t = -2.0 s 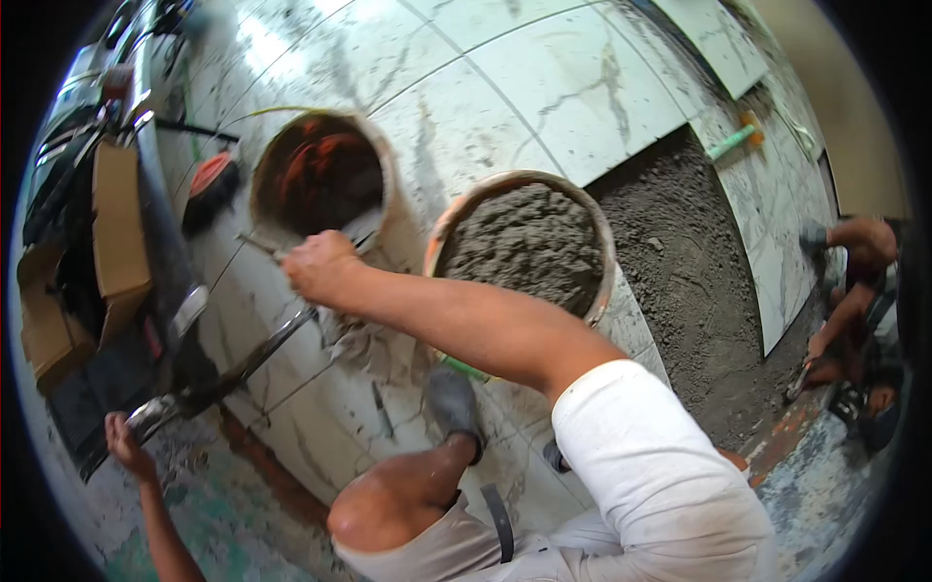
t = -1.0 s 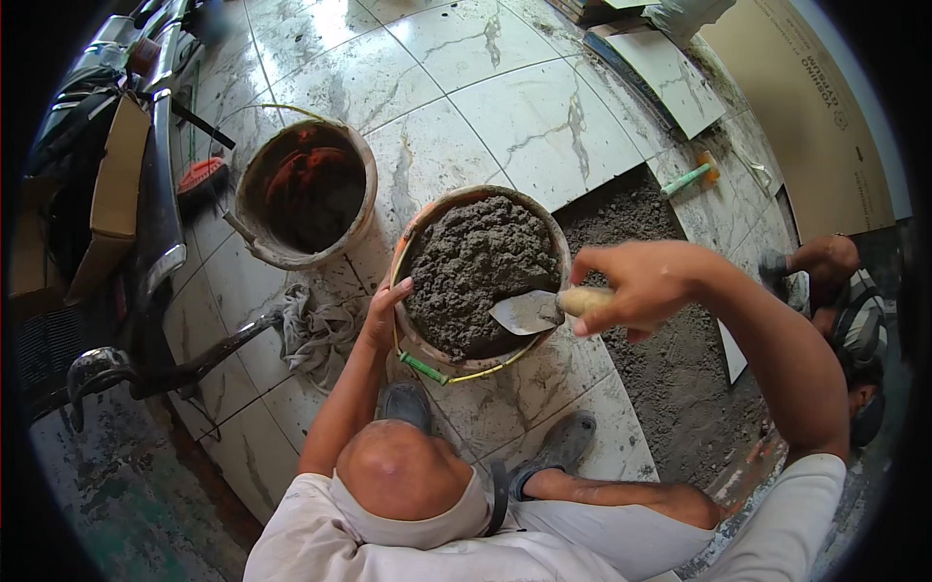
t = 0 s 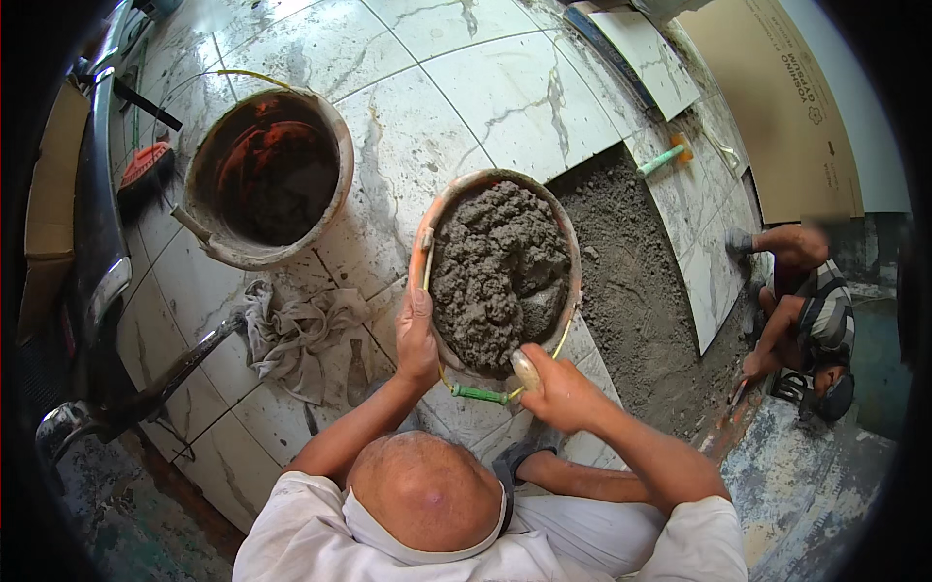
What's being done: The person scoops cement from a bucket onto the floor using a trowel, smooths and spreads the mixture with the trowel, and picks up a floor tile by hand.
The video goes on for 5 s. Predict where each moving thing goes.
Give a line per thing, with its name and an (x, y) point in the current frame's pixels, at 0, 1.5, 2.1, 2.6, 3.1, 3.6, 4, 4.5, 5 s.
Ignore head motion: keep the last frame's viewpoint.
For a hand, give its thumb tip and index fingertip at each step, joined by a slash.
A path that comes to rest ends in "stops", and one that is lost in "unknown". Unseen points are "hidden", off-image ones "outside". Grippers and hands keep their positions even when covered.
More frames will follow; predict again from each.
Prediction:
steel trowel with wooden handle: (521, 361) (631, 278) (595, 264) (521, 357) (573, 351) (626, 231) (663, 263) (529, 361) (589, 340)
orange cement bucket with green handle grip: (498, 276) (463, 277) (483, 283) (495, 283) (480, 284) (480, 285) (500, 284) (517, 285) (473, 286)
left hand: (417, 285)/(426, 256) (356, 294)/(369, 280) (398, 275)/(396, 253) (415, 284)/(422, 262) (377, 291)/(385, 267) (382, 288)/(389, 268) (418, 293)/(413, 270) (450, 291)/(445, 263) (368, 293)/(372, 276)
right hand: (526, 391)/(526, 355) (633, 320)/(638, 296) (634, 320)/(634, 300) (524, 382)/(523, 365) (587, 389)/(563, 363) (638, 262)/(645, 252) (687, 316)/(696, 294) (527, 387)/(519, 359) (609, 376)/(581, 343)

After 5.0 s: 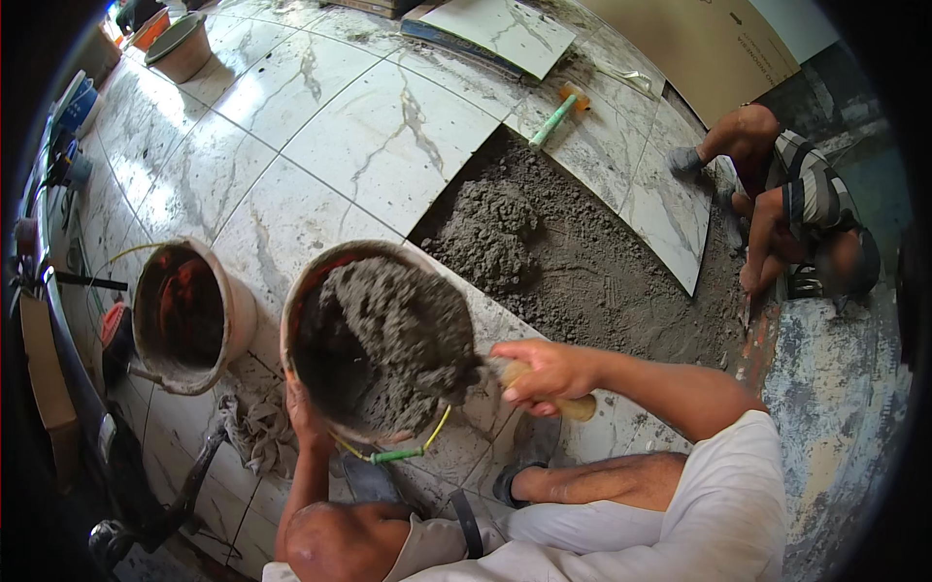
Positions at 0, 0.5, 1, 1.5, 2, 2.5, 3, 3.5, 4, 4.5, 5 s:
steel trowel with wooden handle: (484, 364) (552, 190) (489, 247) (489, 307) (443, 414) (589, 316) (570, 252) (446, 399) (532, 352) (596, 257) (513, 390)
orange cement bucket with green handle grip: (379, 343) (366, 354) (401, 337) (397, 344) (401, 334) (370, 343) (402, 336) (412, 338) (388, 339) (392, 339) (422, 345)
left hand: (295, 382)/(300, 364) (286, 389)/(289, 368) (349, 369)/(338, 337) (359, 366)/(344, 330) (327, 374)/(324, 338) (287, 378)/(287, 354) (339, 374)/(330, 353) (369, 368)/(354, 334) (319, 370)/(316, 350) (321, 376)/(315, 356) (397, 370)/(379, 328)
right hand: (511, 398)/(485, 367) (571, 224)/(576, 210) (555, 286)/(551, 265) (521, 372)/(527, 347) (438, 440)/(436, 422) (598, 371)/(591, 339) (604, 305)/(612, 280) (444, 424)/(440, 395) (555, 407)/(533, 370) (608, 294)/(615, 281) (519, 403)/(516, 381)

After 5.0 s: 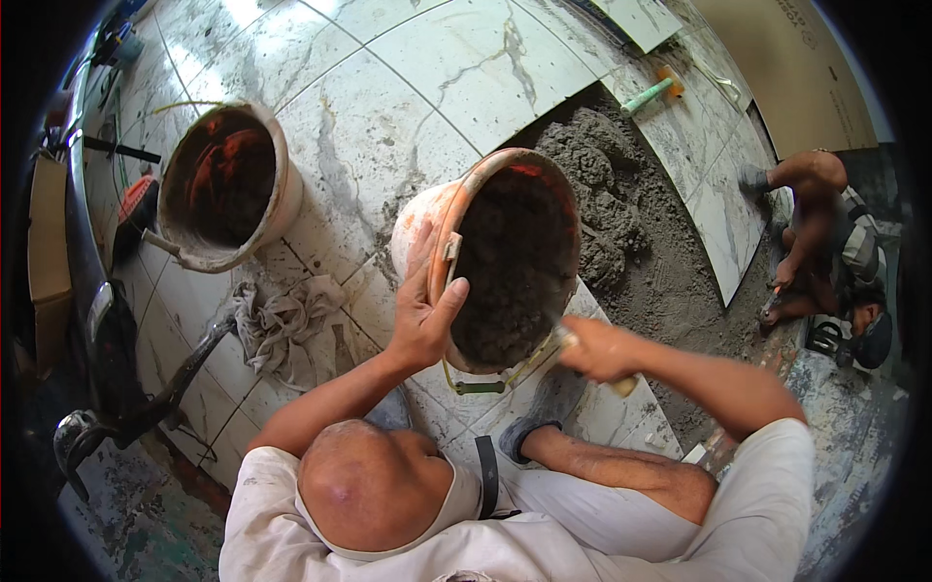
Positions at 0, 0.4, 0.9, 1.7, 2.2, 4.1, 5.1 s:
steel trowel with wooden handle: (562, 336) (509, 343) (633, 292) (635, 218) (506, 342) (539, 281) (635, 209)
orange cement bucket with green handle grip: (495, 262) (482, 252) (452, 243) (493, 248) (484, 252) (483, 258) (430, 255)
left hand: (463, 282)/(451, 234) (426, 263)/(410, 222) (353, 259)/(354, 236) (422, 267)/(408, 233) (422, 269)/(411, 227) (431, 273)/(417, 236) (338, 282)/(341, 261)
right hand: (567, 351)/(565, 328) (501, 367)/(509, 356) (644, 335)/(631, 317) (667, 276)/(675, 256) (504, 369)/(497, 344) (549, 304)/(554, 293) (631, 231)/(624, 238)

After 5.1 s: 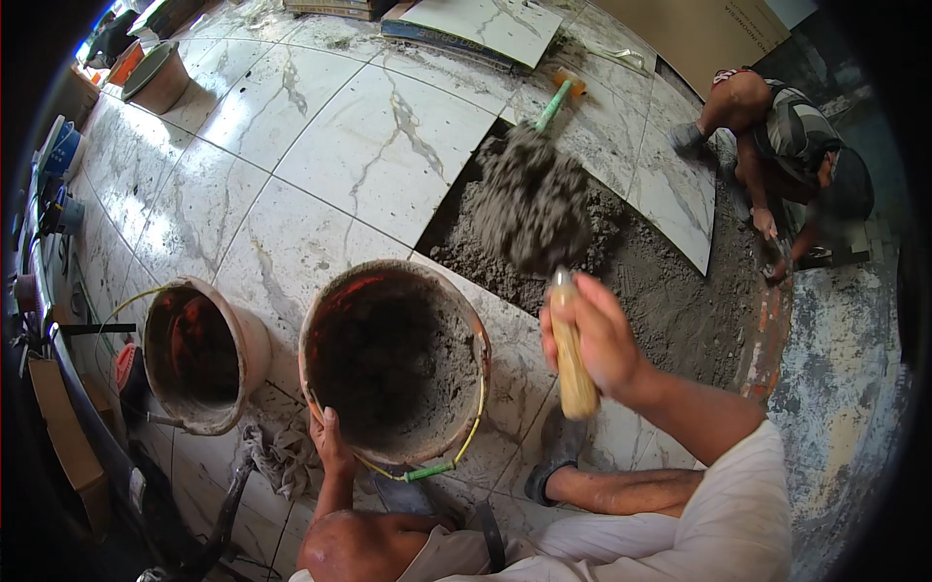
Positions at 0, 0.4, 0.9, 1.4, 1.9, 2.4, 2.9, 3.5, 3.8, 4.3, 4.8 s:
steel trowel with wooden handle: (558, 269) (526, 187) (518, 337) (450, 429) (501, 351) (529, 230) (557, 180) (509, 222) (486, 262) (491, 242) (563, 292)
orange cement bucket with green handle grip: (395, 364) (399, 361) (406, 361) (439, 367) (378, 372) (346, 388) stops
left hand: (326, 409)/(324, 387) (329, 410)/(327, 390) (366, 404)/(352, 376) (407, 420)/(384, 378) (327, 419)/(310, 385) (296, 431)/(292, 410) (235, 499)/(213, 472) (298, 506)/(237, 454) (295, 534)/(234, 471) outside/(219, 526) (271, 575)/(215, 514)
right hand: (559, 295)/(556, 302) (502, 199)/(505, 206) (565, 392)/(575, 370) (450, 460)/(464, 457) (519, 408)/(506, 395) (528, 277)/(540, 270) (570, 189)/(576, 198) (523, 230)/(530, 242) (500, 272)/(513, 288) (521, 247)/(528, 237) (591, 301)/(596, 291)

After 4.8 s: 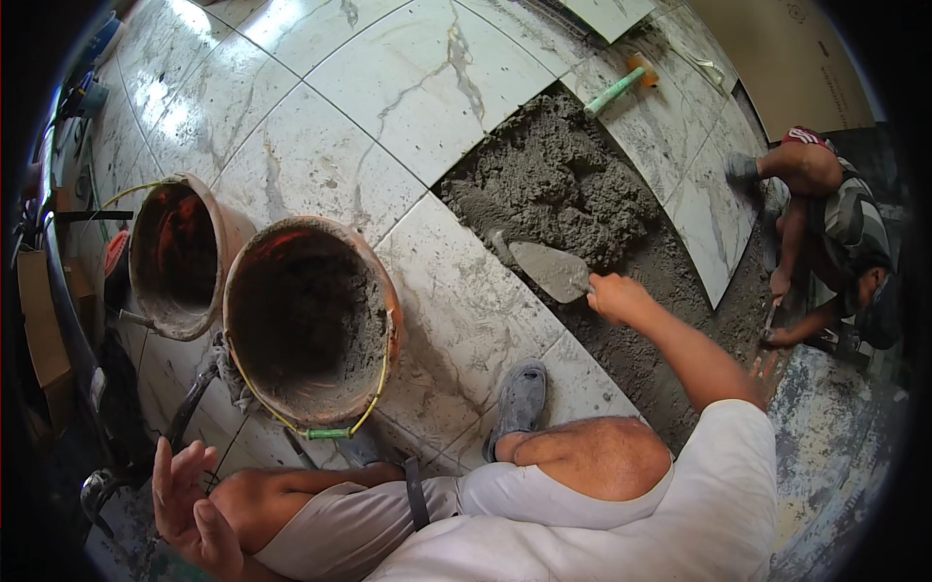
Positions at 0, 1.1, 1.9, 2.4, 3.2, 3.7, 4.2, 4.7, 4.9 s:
steel trowel with wooden handle: (568, 279) (514, 209) (520, 207) (525, 190) (582, 139) (580, 134) (588, 155) (588, 142) (594, 141)
mallet with green handle: (619, 87) (619, 87) (619, 87) (619, 87) (619, 87) (622, 90) (640, 92) stops
left hand: (201, 507)/(161, 433) (208, 478)/(175, 422) (227, 501)/(177, 432) (223, 496)/(173, 429) (215, 478)/(177, 428) (213, 509)/(174, 461) (212, 489)/(171, 440) (211, 503)/(175, 461) (208, 494)/(175, 450)
right hand: (593, 298)/(601, 290) (516, 228)/(524, 224) (552, 230)/(558, 217) (554, 208)/(560, 202) (609, 159)/(608, 155) (597, 177)/(595, 172) (602, 178)/(608, 177) (610, 178)/(607, 170) (615, 175)/(615, 170)

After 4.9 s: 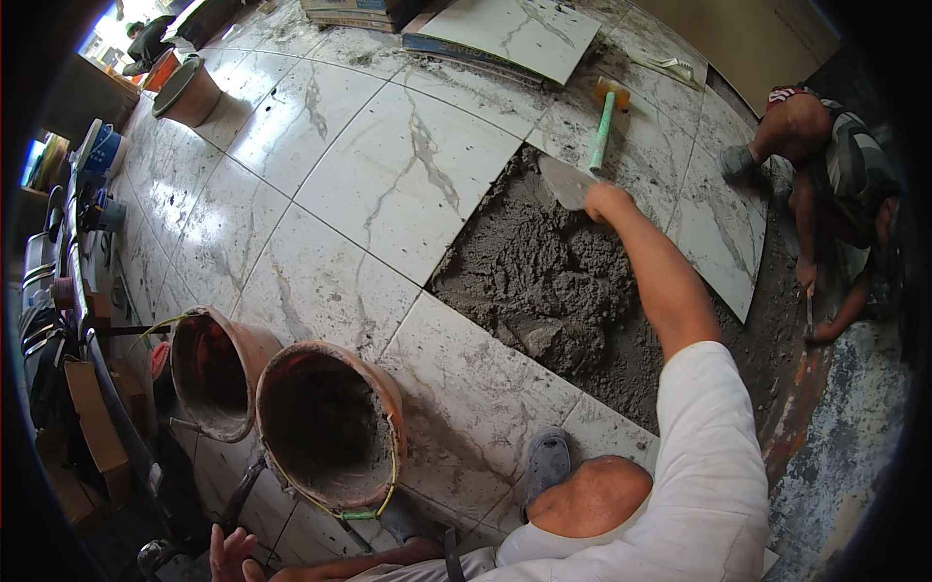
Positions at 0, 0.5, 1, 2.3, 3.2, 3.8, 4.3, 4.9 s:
steel trowel with wooden handle: (577, 191) (534, 238) (575, 189) (563, 184) (564, 243) (649, 346) (573, 220) (550, 214)
left hand: (245, 561)/(219, 529) (245, 562)/(220, 530) (247, 557)/(222, 525) (251, 561)/(223, 527) (237, 557)/(216, 523) (250, 514)/(206, 469) (246, 543)/(224, 511) (246, 559)/(223, 527)
right hand: (605, 220)/(605, 215) (543, 249)/(556, 258) (606, 219)/(605, 205) (594, 204)/(594, 192) (562, 250)/(573, 247) (653, 374)/(657, 377) (590, 239)/(599, 234) (570, 232)/(582, 225)

